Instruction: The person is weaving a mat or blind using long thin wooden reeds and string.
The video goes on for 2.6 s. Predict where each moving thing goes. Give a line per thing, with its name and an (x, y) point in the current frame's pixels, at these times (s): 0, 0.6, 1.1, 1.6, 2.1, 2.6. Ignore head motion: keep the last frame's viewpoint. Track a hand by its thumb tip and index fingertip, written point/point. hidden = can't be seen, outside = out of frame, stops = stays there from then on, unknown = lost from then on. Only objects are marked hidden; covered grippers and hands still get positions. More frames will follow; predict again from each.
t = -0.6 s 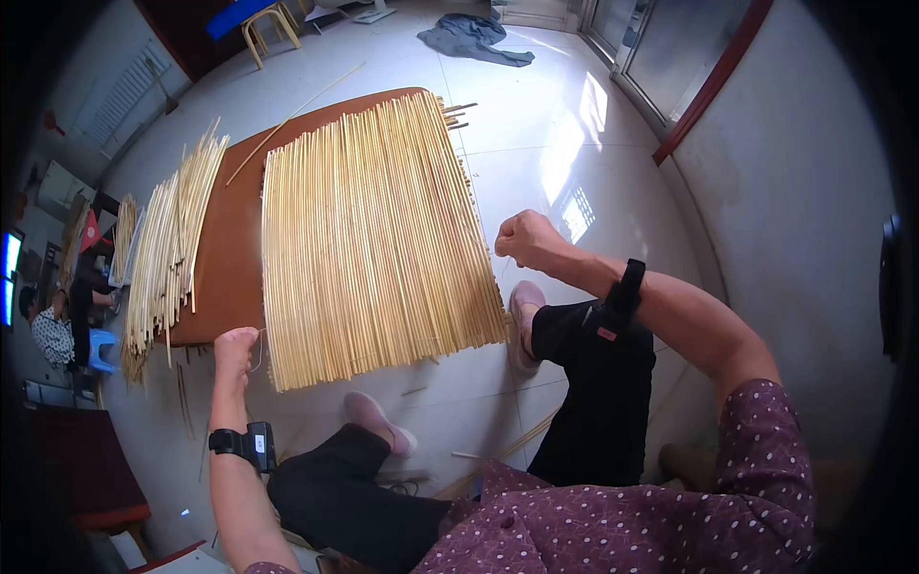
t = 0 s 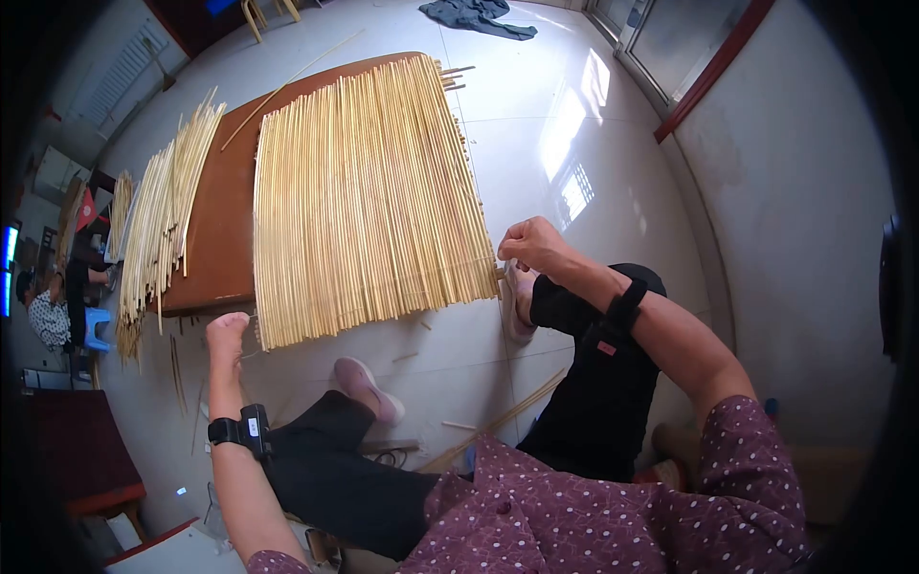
thin string: (376, 290) (375, 295) (365, 301) (365, 301) (368, 300) (360, 310)
left hand: (243, 316)/(244, 317) (248, 328)/(250, 327) (249, 331)/(250, 329) (250, 333)/(251, 332) (250, 333)/(251, 332) (245, 338)/(246, 338)
right hand: (504, 250)/(507, 259) (502, 260)/(505, 268) (501, 262)/(502, 269) (501, 262)/(501, 268) (504, 259)/(505, 265) (503, 286)/(507, 291)

